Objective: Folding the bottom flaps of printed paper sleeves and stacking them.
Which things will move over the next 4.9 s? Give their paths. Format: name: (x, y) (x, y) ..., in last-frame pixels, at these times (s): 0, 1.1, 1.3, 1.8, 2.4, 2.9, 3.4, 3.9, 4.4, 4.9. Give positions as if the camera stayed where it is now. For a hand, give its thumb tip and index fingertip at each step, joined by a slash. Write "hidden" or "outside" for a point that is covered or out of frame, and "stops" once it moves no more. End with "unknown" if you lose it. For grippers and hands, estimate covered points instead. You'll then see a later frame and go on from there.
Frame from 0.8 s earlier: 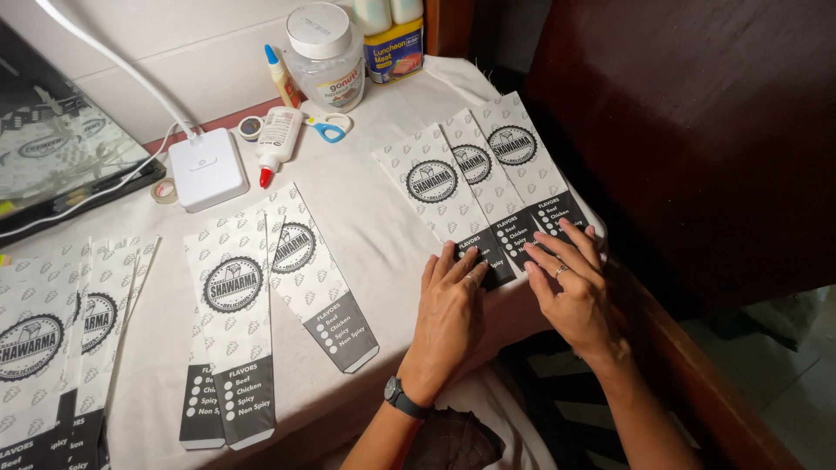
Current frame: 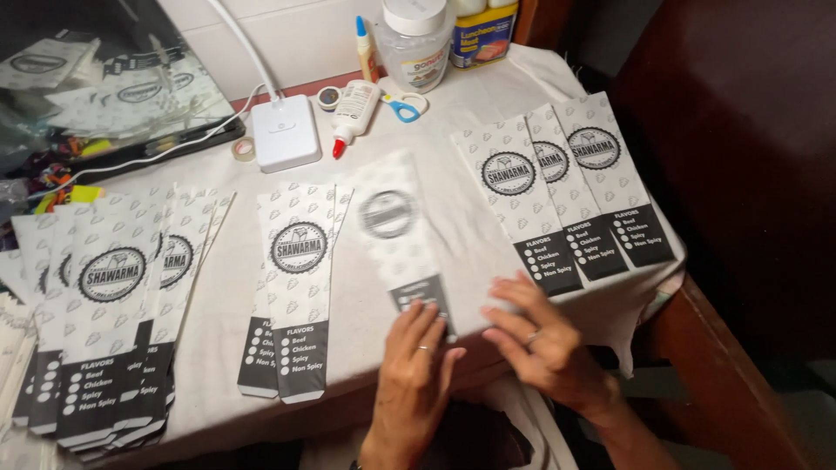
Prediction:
printed shawarma paper sleeve: (397, 243) (407, 236) (408, 237) (410, 237) (474, 219) stops
printed shawarma paper sleeve: (300, 283) (300, 283) (300, 283) (300, 283) (300, 283) (300, 283) (372, 258) (371, 254) stops
left hand: (454, 342)/(440, 315) (433, 328)/(434, 324) (437, 325)/(435, 317) (424, 335)/(437, 299) (490, 311)/(503, 277) (481, 314)/(477, 284) (392, 323)/(390, 293) (404, 355)/(397, 338) (399, 353)/(398, 342) (401, 340)/(399, 339)
right hand: (491, 331)/(488, 312) (454, 322)/(461, 322) (455, 322)/(458, 316) (497, 302)/(478, 292) (556, 289)/(553, 271) (557, 289)/(553, 271) (442, 333)/(431, 319) (417, 355)/(410, 325) (426, 352)/(420, 341) (421, 338)/(421, 335)

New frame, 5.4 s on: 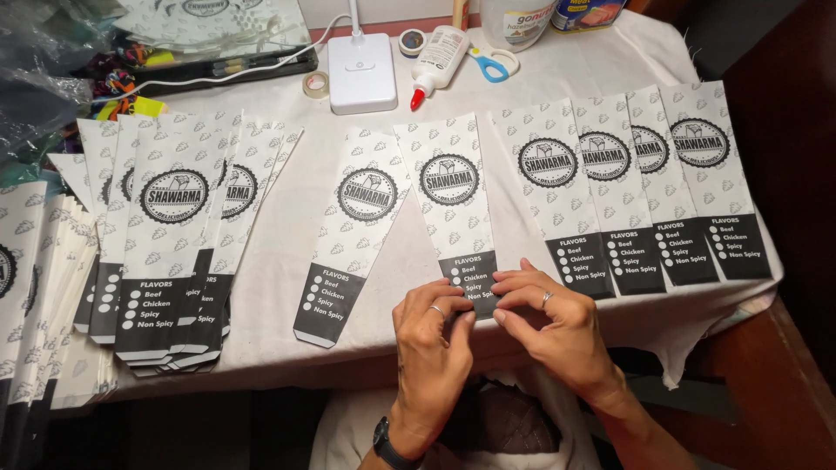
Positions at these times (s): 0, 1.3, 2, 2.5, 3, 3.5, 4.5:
printed shawarma paper sleeve: (457, 215) (509, 207) stops
printed shawarma paper sleeve: (351, 232) (351, 232) (462, 218) (469, 220) (465, 219) (464, 216) (440, 234)
left hand: (466, 316)/(470, 309) (406, 320)/(419, 265) (491, 276)/(481, 250) (496, 299)/(484, 279) (480, 325)/(476, 315) (476, 314)/(475, 314) (235, 277)/(178, 263)
right hand: (496, 309)/(498, 311) (552, 302)/(547, 284) (534, 304)/(529, 289) (535, 305)/(531, 291) (498, 326)/(497, 310) (501, 314)/(501, 311) (503, 312)/(486, 308)

